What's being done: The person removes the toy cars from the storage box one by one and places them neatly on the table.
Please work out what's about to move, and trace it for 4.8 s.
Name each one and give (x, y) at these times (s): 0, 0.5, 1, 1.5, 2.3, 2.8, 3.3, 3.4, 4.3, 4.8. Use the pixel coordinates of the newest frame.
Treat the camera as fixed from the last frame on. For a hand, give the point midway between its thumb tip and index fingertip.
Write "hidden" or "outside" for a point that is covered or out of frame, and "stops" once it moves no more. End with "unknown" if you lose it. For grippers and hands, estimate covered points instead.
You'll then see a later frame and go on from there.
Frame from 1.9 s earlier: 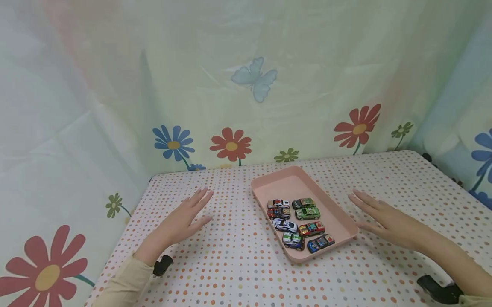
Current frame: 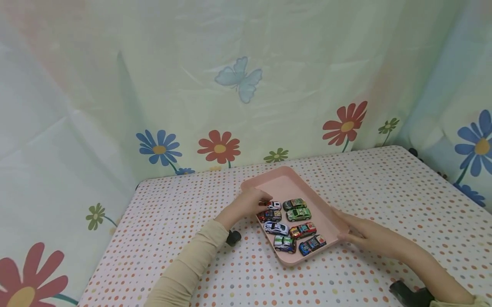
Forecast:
white and red toy car: (271, 206) (270, 203) (250, 194) (229, 209) (238, 214) stops
left hand: (282, 204) (282, 203) (263, 195) (242, 209) (250, 214) (250, 213) (255, 204) (262, 203) (282, 216) (283, 216)

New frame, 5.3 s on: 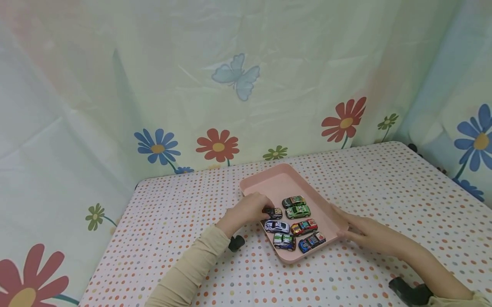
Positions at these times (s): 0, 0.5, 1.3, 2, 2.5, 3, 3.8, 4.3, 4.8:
black and red toy car: (272, 213) (272, 209) (255, 204) (235, 218) (237, 228) stops
left hand: (282, 214) (283, 209) (267, 206) (246, 218) (247, 229) (249, 228) (253, 220) (286, 221) (289, 226)

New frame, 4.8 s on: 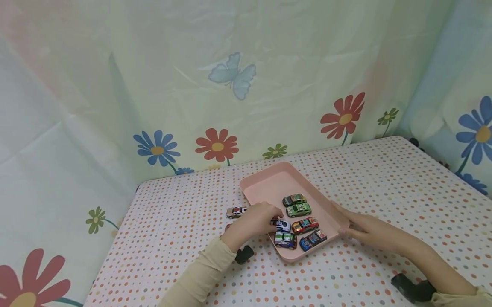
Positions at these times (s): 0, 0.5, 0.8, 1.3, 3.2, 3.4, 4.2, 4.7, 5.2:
white and blue toy car: (281, 225) (280, 224) (279, 220) (274, 219) (236, 244) stops
left hand: (290, 225) (291, 224) (290, 221) (286, 219) (249, 243) (249, 244) (254, 233) (290, 230) (299, 238)

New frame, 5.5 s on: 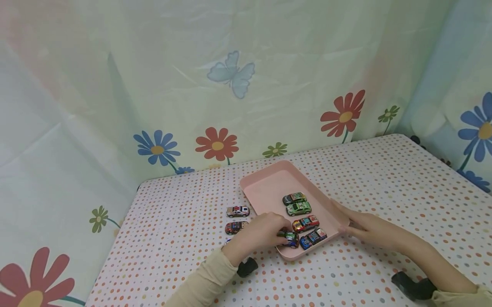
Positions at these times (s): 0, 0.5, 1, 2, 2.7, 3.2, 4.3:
green, white and blue toy car: (288, 239) (289, 238) (281, 229) (236, 253) (237, 260) stops
left hand: (301, 239) (303, 238) (294, 229) (249, 252) (251, 260) (251, 262) (270, 233)

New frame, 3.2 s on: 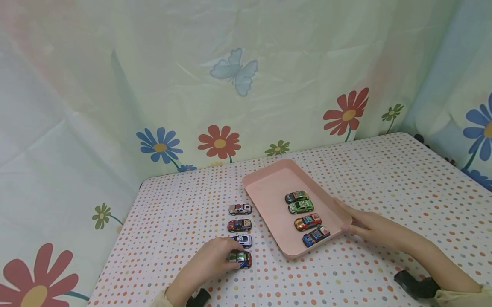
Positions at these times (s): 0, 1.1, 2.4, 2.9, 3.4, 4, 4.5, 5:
red and orange toy car: (307, 222) (307, 222) (310, 222) (307, 217) (277, 198) (225, 201) (216, 209) (216, 211)
left hand: (253, 260) (273, 231) (319, 223) (317, 218) (286, 199) (233, 203) (224, 209) (225, 210)

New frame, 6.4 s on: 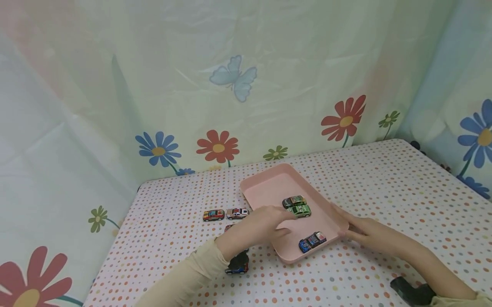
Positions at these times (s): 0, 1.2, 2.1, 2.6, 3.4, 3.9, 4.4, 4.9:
dark blue toy car: (312, 241) (316, 241) (310, 234) (269, 219) (211, 225) (210, 230) stops
left hand: (304, 224) (326, 242) (321, 233) (282, 219) (222, 225) (220, 230) stops

